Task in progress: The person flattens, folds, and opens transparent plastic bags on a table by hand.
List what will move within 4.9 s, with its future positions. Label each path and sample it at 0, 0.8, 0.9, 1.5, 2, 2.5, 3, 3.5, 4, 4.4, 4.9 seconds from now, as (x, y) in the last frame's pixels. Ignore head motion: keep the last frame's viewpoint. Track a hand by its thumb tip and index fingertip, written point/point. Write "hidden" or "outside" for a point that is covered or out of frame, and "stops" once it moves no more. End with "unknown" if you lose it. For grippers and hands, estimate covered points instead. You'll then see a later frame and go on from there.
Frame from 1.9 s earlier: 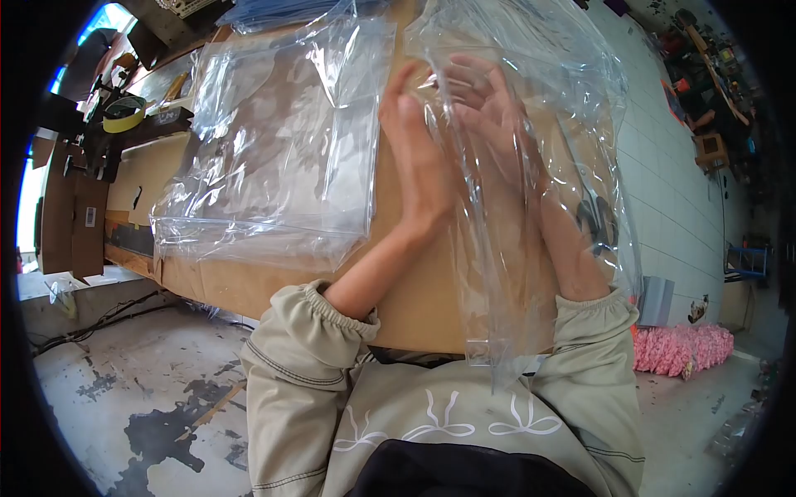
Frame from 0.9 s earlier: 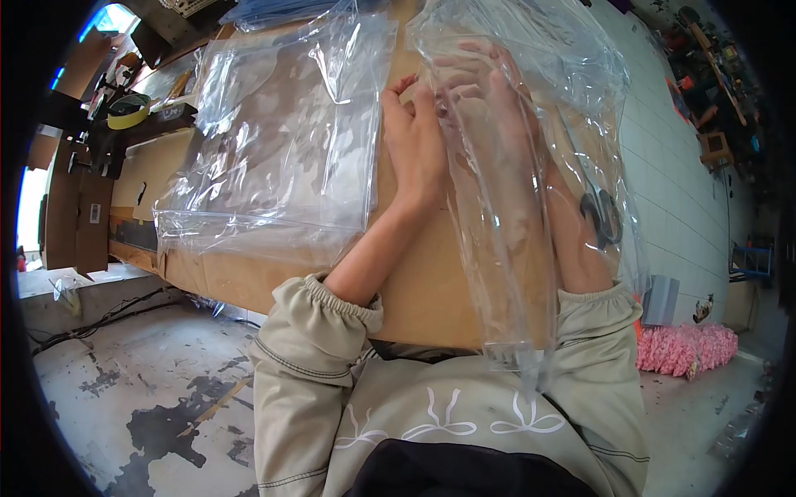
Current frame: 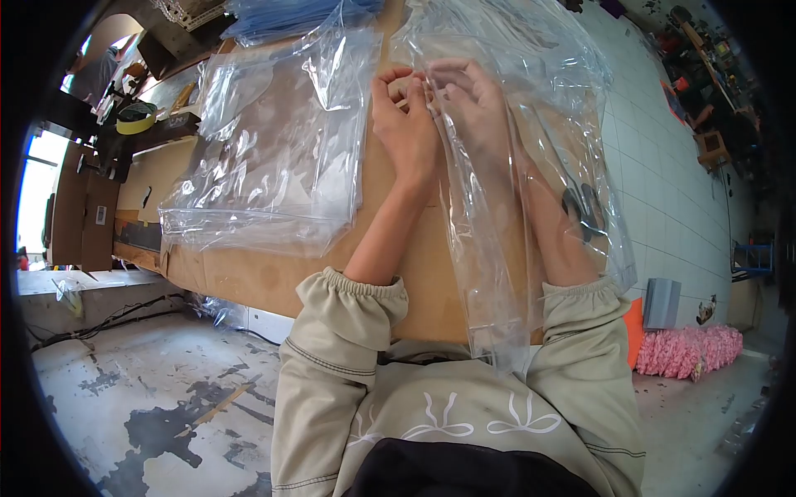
transparent plastic bag: (522, 205) (510, 209) (511, 209) (514, 206) (505, 201) (503, 181) (506, 184) (509, 205) (502, 201) (505, 188) (500, 192)
left hand: (415, 79)/(409, 73) (425, 121)/(405, 115) (425, 116)/(402, 116) (418, 107)/(416, 82) (417, 91)/(437, 70) (427, 104)/(456, 71) (422, 89)/(444, 76) (455, 93)/(458, 99) (436, 79)/(461, 96) (425, 77)/(437, 80) (453, 81)/(468, 82)
right hand: (448, 79)/(433, 70) (435, 110)/(424, 67) (431, 114)/(424, 68) (520, 362)/(491, 340) (448, 69)/(446, 59) (485, 32)/(455, 44) (489, 53)/(479, 63) (495, 93)/(494, 103) (515, 79)/(509, 90) (526, 59)/(513, 70) (537, 63)/(501, 59)

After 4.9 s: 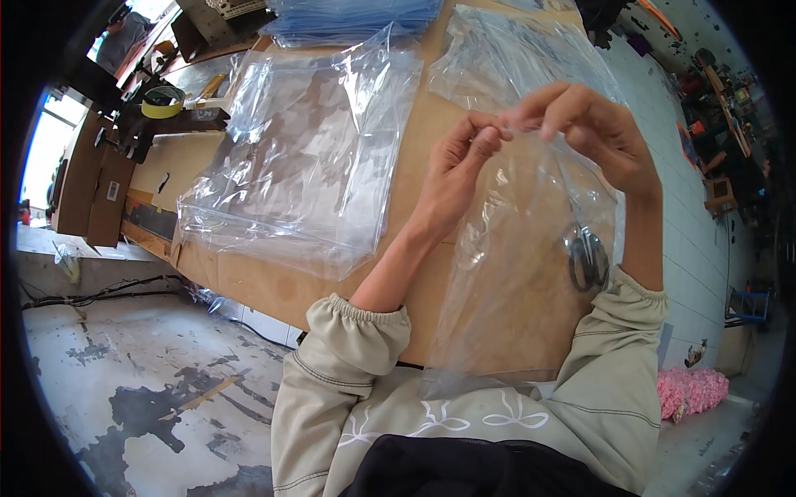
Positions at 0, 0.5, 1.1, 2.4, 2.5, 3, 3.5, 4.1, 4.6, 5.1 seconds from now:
transparent plastic bag: (520, 248) (528, 284) (540, 315) (564, 308) (563, 309) (566, 305) (561, 300) (546, 304) stops
left hand: (491, 132)/(505, 134) (485, 161)/(488, 171) (511, 244)/(501, 213) (524, 230)/(535, 215) (521, 235)/(533, 223) (506, 234)/(508, 228) (494, 227)/(500, 204) (491, 223)/(492, 207) (473, 201)/(498, 193) (484, 221)/(491, 218)
right hand: (576, 143)/(545, 132) (574, 236)/(558, 203) (648, 269)/(643, 244) (608, 306)/(623, 217) (539, 316)/(571, 248) (524, 271)/(561, 199) (477, 261)/(504, 202) (531, 234)/(517, 197) (537, 220)/(544, 218) (496, 302)/(509, 232)

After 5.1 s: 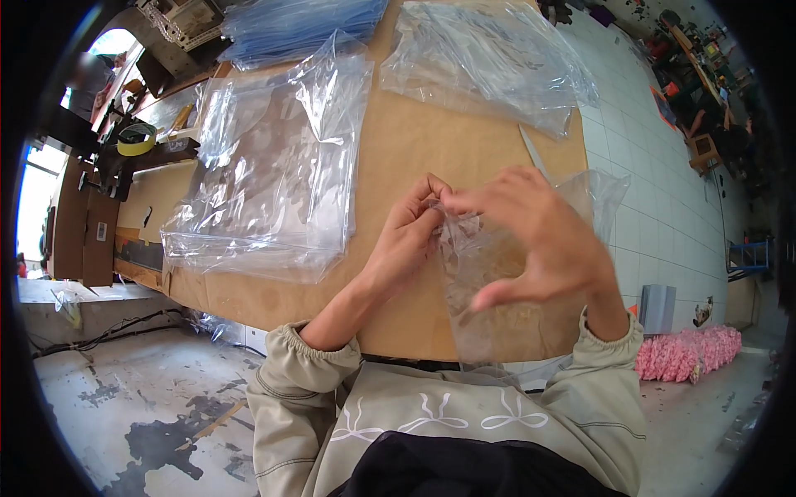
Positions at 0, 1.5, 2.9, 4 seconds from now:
transparent plastic bag: (522, 276) (519, 267) (518, 253) (484, 242)
left hand: (447, 205)/(452, 200) (452, 214)/(459, 186) (441, 201)/(446, 195) (365, 171)/(375, 157)
right hand: (465, 282)/(467, 209) (460, 186)/(467, 181) (433, 175)/(447, 168) (569, 151)/(558, 126)

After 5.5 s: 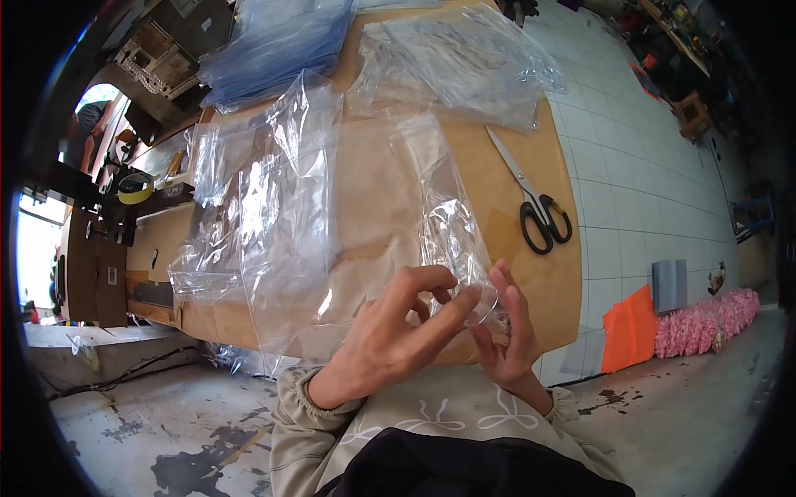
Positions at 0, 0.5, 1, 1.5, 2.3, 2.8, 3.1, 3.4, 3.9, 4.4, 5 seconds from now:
transparent plastic bag: (367, 242) (350, 224) (354, 239) (357, 234) (357, 236) (354, 238) (354, 238) (354, 238) (348, 234) (327, 234) (315, 251)
left hand: (453, 319)/(474, 293) (450, 328)/(459, 311) (435, 307)/(446, 244) (427, 321)/(458, 261) (446, 314)/(460, 247) (449, 298)/(466, 250) (454, 302)/(467, 250) (464, 325)/(474, 266) (468, 329)/(463, 257) (328, 305)/(284, 271) (274, 361)/(246, 351)
right hand: (469, 320)/(503, 283) (461, 307)/(464, 283) (471, 300)/(465, 274) (477, 292)/(467, 275) (481, 295)/(477, 278) (480, 302)/(479, 294) (478, 292)/(474, 283) (483, 281)/(483, 266) (480, 276)/(494, 244) (404, 296)/(433, 229) (446, 275)/(444, 236)

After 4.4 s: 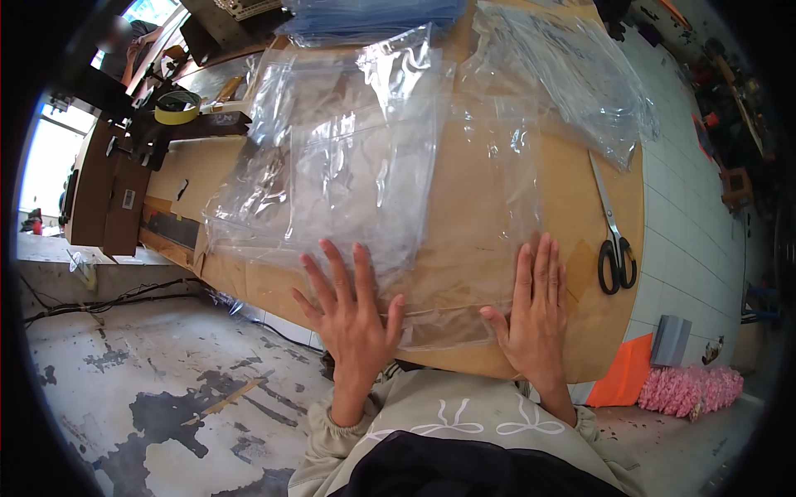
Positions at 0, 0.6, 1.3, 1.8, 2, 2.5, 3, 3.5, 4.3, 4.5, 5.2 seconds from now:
transparent plastic bag: (417, 217) (416, 221) (332, 158) (337, 151) (338, 153) (340, 158) (348, 163) (333, 158) (345, 159) (347, 163) (352, 169)
left hand: (395, 294)/(355, 246) (325, 350)/(298, 339) (224, 211)/(230, 168) (224, 203)/(227, 160) (242, 194)/(241, 150) (228, 140)/(215, 102) (307, 158)/(299, 121) (212, 210)/(220, 178) (288, 192)/(280, 152) (288, 195)/(281, 151) (286, 192)/(273, 152)
right hand: (484, 305)/(529, 244) (532, 295)/(536, 254) (390, 106)/(458, 55) (429, 79)/(448, 62) (419, 86)/(428, 59) (356, 133)/(381, 88) (361, 135)/(379, 87) (371, 226)/(429, 170) (346, 205)/(347, 165) (273, 142)/(261, 121) (264, 140)/(258, 111)

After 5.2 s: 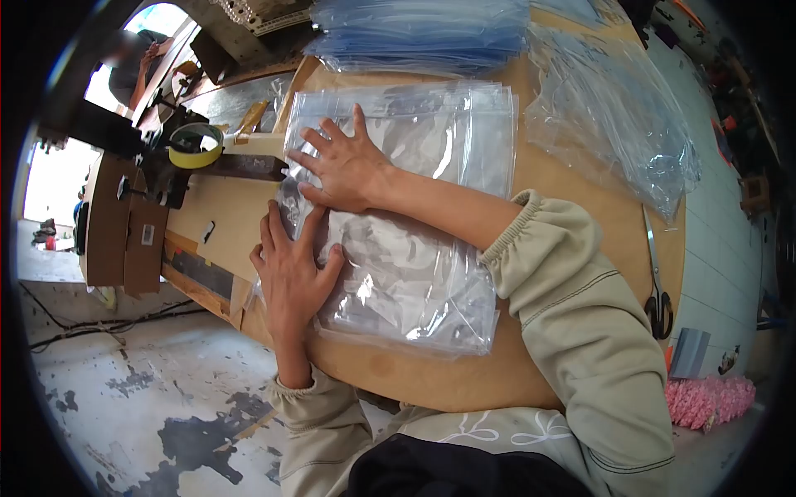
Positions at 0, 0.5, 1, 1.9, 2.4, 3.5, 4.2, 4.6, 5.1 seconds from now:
transparent plastic bag: (398, 211) (393, 210) (393, 201) (378, 203) stops
transparent plastic bag: (609, 114) (609, 114) (609, 114) (624, 114) (736, 153) (584, 365) (576, 352) (579, 340) (581, 339)
left hand: (334, 249)/(316, 203) (334, 245)/(320, 203) (329, 246)/(314, 206) (408, 295)/(407, 244) (407, 291)/(403, 246) (472, 425)/(461, 398) (502, 431)/(506, 407) (515, 428)/(521, 406) (515, 428)/(532, 407)
right hand: (303, 186)/(291, 149) (391, 304)/(385, 228) (420, 363)/(382, 316) (653, 188)/(651, 161) unknown

